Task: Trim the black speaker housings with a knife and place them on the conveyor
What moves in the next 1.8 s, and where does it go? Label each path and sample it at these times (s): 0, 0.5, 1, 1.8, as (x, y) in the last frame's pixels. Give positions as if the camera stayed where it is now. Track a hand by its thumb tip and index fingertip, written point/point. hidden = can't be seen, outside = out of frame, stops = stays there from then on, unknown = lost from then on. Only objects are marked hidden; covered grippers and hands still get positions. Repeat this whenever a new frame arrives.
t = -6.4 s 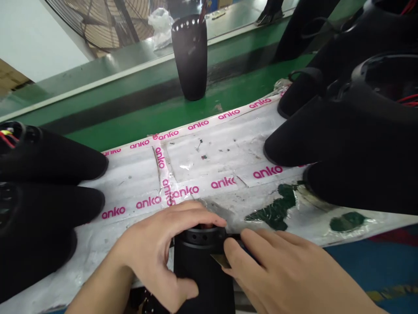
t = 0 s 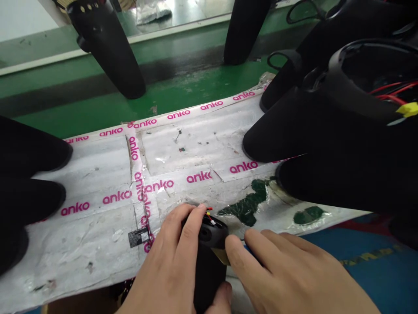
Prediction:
black speaker housing: (208, 266) (209, 265) (210, 272) (206, 289)
blue utility knife: hidden (245, 247) (242, 248) (261, 282)
left hand: (205, 274)/(207, 207) (204, 271)/(209, 210) (206, 269)/(207, 210) (211, 264)/(205, 209)

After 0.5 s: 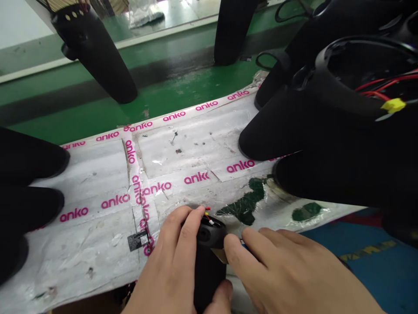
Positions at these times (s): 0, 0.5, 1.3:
black speaker housing: (208, 266) (209, 273) (205, 290)
blue utility knife: (243, 247) (241, 247) (259, 281)
left hand: (204, 272)/(206, 211) (206, 270)/(204, 211) (210, 265)/(202, 210)
right hand: (252, 255)/(231, 250) (262, 273)/(234, 263) (284, 287)/(257, 279)

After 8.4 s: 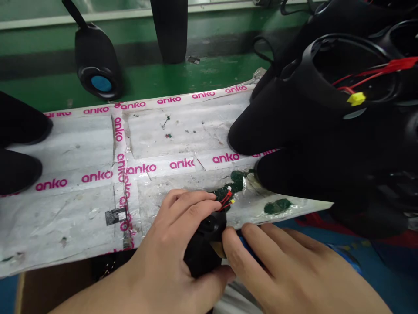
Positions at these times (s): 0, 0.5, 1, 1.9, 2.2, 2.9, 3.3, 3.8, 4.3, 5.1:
black speaker housing: (201, 262) (202, 260) (200, 258) (202, 287) (183, 288) (188, 273) (190, 269) (197, 271) (182, 293) (182, 290)
blue utility knife: (239, 244) (239, 242) (238, 240) (251, 255) (256, 261) (252, 248) (253, 246) (250, 244) (278, 281) (246, 246)
left hand: (212, 252)/(225, 211) (220, 256)/(227, 211) (217, 253)/(226, 211) (210, 243)/(221, 211) (215, 264)/(222, 206) (211, 272)/(230, 210) (210, 264)/(234, 212) (214, 259)/(238, 211) (211, 263)/(231, 219) (214, 266)/(235, 220)
right hand: (246, 250)/(227, 240) (269, 263)/(240, 259) (261, 251)/(237, 256) unknown

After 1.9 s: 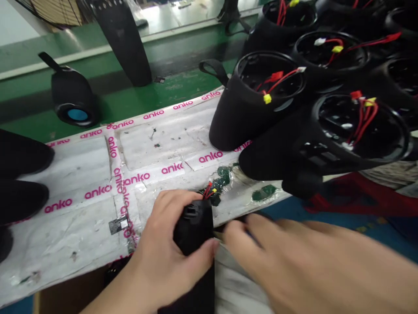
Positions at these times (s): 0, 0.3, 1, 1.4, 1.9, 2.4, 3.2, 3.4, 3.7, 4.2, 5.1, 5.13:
black speaker housing: (193, 266) (177, 270) (182, 258) (184, 254) (190, 255) (176, 273) (176, 271) (178, 270) (185, 266) (180, 283) (163, 263) (161, 262)
blue utility knife: (235, 235) (238, 238) (235, 228) (235, 226) (234, 226) (257, 252) (232, 229) (233, 228) (236, 231) (233, 230) (216, 228) (212, 227)
left hand: (200, 231)/(204, 201) (206, 248)/(204, 196) (203, 255)/(214, 199) (202, 249)/(217, 200) (206, 245)/(221, 199) (202, 247)/(212, 206) (205, 249)/(216, 206) (206, 250)/(218, 209) (208, 245)/(224, 208) (203, 244)/(216, 209) (183, 246)/(181, 191) (178, 244)/(175, 191)

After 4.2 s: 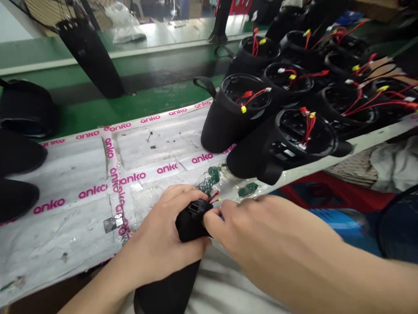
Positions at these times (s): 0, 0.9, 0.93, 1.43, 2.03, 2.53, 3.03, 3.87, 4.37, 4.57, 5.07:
black speaker housing: (176, 266) (162, 248) (160, 247) (141, 235) (140, 226) (141, 223) (140, 220) (119, 249) (127, 237) (158, 229) (167, 219)
blue utility knife: (222, 218) (208, 216) (204, 216) (175, 217) (168, 204) (170, 203) (173, 203) (193, 217) (187, 214) (195, 212) (196, 203)
left hand: (197, 233)/(208, 201) (179, 236)/(178, 185) (174, 234)/(173, 185) (117, 219)/(137, 187) (147, 234)/(138, 185) (147, 236)/(139, 187) (151, 229)/(139, 188) (101, 219)/(104, 189) (131, 234)/(125, 186) (151, 225)/(151, 181) (159, 217)/(165, 178)
right hand: (252, 236)/(231, 237) (198, 217)/(197, 210) (195, 218)/(194, 209) (164, 222)/(154, 204) (161, 208)/(157, 198) unknown

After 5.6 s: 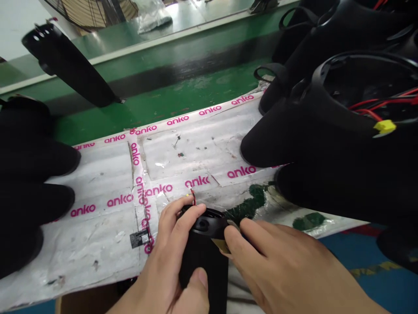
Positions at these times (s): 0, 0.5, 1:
black speaker housing: (204, 263) (209, 260) (213, 263)
blue utility knife: (235, 246) (242, 243) (244, 237)
left hand: (193, 260)/(204, 206) (198, 270)/(213, 212) (203, 262)/(216, 210)
right hand: (239, 240)/(233, 248) (268, 262)/(237, 247) (270, 262)/(242, 255)

